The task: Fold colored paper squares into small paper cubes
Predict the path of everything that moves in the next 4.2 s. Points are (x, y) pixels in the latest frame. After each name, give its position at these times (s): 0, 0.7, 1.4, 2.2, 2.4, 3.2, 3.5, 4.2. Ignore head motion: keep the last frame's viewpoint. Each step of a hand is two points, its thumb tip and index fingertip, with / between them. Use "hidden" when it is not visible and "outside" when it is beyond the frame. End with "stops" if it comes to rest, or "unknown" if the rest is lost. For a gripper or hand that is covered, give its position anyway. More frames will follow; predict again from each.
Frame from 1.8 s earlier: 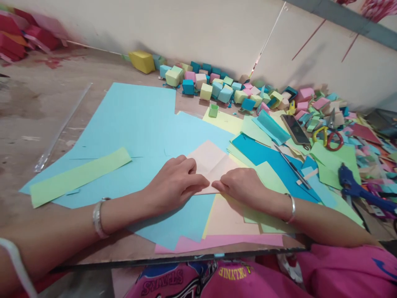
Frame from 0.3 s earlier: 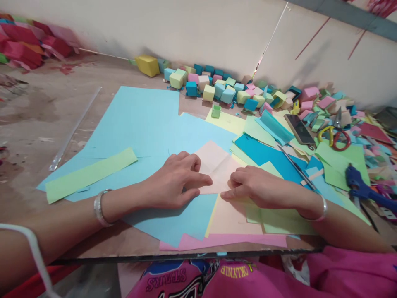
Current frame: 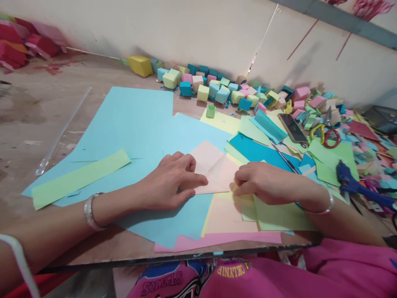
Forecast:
pale pink paper square: (211, 169) (213, 169) (210, 166) (201, 163) (203, 165) (205, 164) stops
left hand: (193, 188)/(207, 185) (195, 190)/(207, 185) (186, 174)/(197, 178) (188, 180)/(188, 175) (190, 184)/(190, 183) (193, 184)/(191, 188) (193, 183)/(192, 189) (196, 186)/(197, 191)
right hand: (242, 188)/(235, 197) (245, 194)/(229, 191) (240, 168)/(227, 164) (220, 178)/(219, 183) (218, 173)/(219, 179) (220, 177)/(221, 185) (222, 178)/(223, 186) (224, 179)/(222, 187)

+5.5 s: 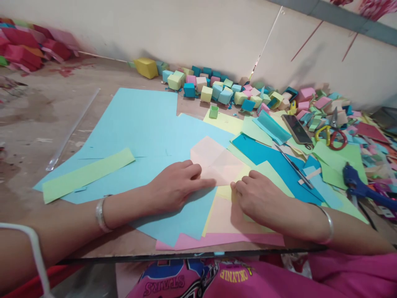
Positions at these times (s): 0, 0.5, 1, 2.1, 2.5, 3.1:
left hand: (198, 186)/(211, 186) (191, 184)/(197, 190) (185, 190)/(198, 195) (194, 174)/(193, 173) (195, 180)/(192, 185) (199, 185)/(192, 191)
right hand: (240, 193)/(241, 198) (244, 195)/(243, 200) (245, 193)/(246, 201) (226, 174)/(223, 176) (216, 175)/(226, 181) (217, 173)/(226, 181)

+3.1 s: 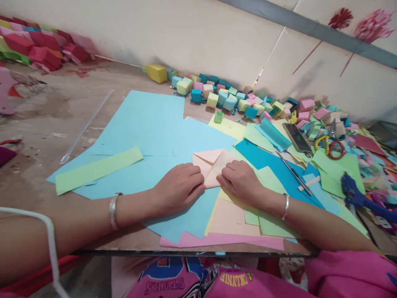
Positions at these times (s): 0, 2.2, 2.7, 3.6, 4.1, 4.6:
left hand: (204, 185)/(196, 191) (202, 187)/(213, 185) (196, 193)/(202, 194) (194, 172)/(195, 173) (199, 174)/(199, 173) (199, 177)/(200, 180)
right hand: (221, 175)/(229, 183) (231, 185)/(230, 190) (234, 185)/(233, 190) (235, 164)/(225, 160) (231, 173)/(220, 173) (224, 180)/(222, 181)

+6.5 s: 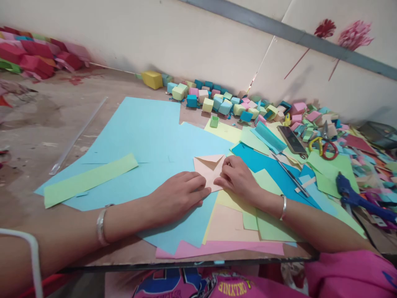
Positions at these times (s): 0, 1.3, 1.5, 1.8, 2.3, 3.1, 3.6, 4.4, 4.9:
left hand: (203, 199)/(210, 193) (203, 198)/(212, 192) (203, 198)/(213, 192) (204, 199)/(212, 193) (206, 206)/(214, 193) (202, 194)/(205, 188) (201, 193)/(198, 191) (197, 180)/(200, 179) (196, 179)/(198, 184)
right hand: (216, 178)/(227, 182) (230, 186)/(232, 185) (216, 187)/(226, 185) (227, 185)/(225, 183) (230, 185)/(228, 184) (227, 185)/(225, 185) (228, 182)/(224, 189) (220, 178)/(223, 185) (217, 183)/(212, 184)

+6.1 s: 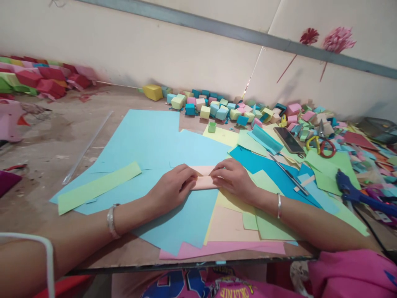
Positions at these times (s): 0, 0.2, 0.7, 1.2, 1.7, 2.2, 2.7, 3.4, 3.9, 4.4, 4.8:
pale pink paper square: (204, 177) (204, 177) (203, 177) (202, 178) (205, 173) (208, 166) (206, 168) (207, 172) (210, 175) (211, 176) (213, 176)
left hand: (193, 180)/(195, 182) (192, 179)/(195, 183) (192, 180)/(198, 177) (192, 180)/(200, 165) (193, 176)/(196, 162) (202, 172)/(197, 161) (202, 177)/(197, 156) (208, 183)/(204, 169) (206, 184)/(202, 183) (199, 179)/(204, 172) (203, 180)/(197, 178)
right hand: (215, 178)/(212, 179) (216, 177)/(212, 174) (212, 183)/(209, 179) (212, 180)/(209, 171) (217, 177)/(220, 151) (219, 174)/(219, 171) (219, 173)/(218, 173) (219, 175)/(220, 175) (222, 178)/(225, 178) (225, 177)/(218, 173) (226, 178)/(219, 175)

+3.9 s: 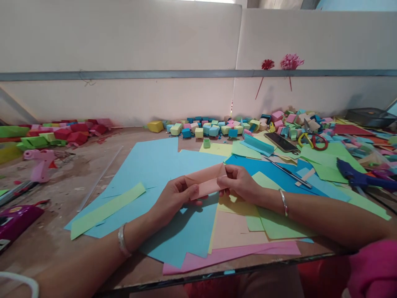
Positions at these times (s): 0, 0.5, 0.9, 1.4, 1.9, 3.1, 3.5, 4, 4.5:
pale pink paper square: (206, 180) (207, 182) (209, 181) (203, 183) (215, 181) (215, 184) (216, 186) (217, 189) hidden
left hand: (203, 188)/(201, 189) (196, 185)/(201, 179) (199, 184)/(194, 185) (199, 187)/(196, 175) (212, 183)/(217, 182) (210, 187)/(216, 184) (211, 190)/(217, 187) (211, 192)/(219, 189) (213, 195)/(220, 190)
right hand: (217, 182)/(221, 182) (220, 180)/(214, 178) (222, 181)/(215, 180) (217, 191)/(213, 191) (215, 190)/(217, 196) (216, 188)/(223, 189) (221, 190)/(224, 194) (216, 194)/(216, 190) (217, 194)/(217, 196)

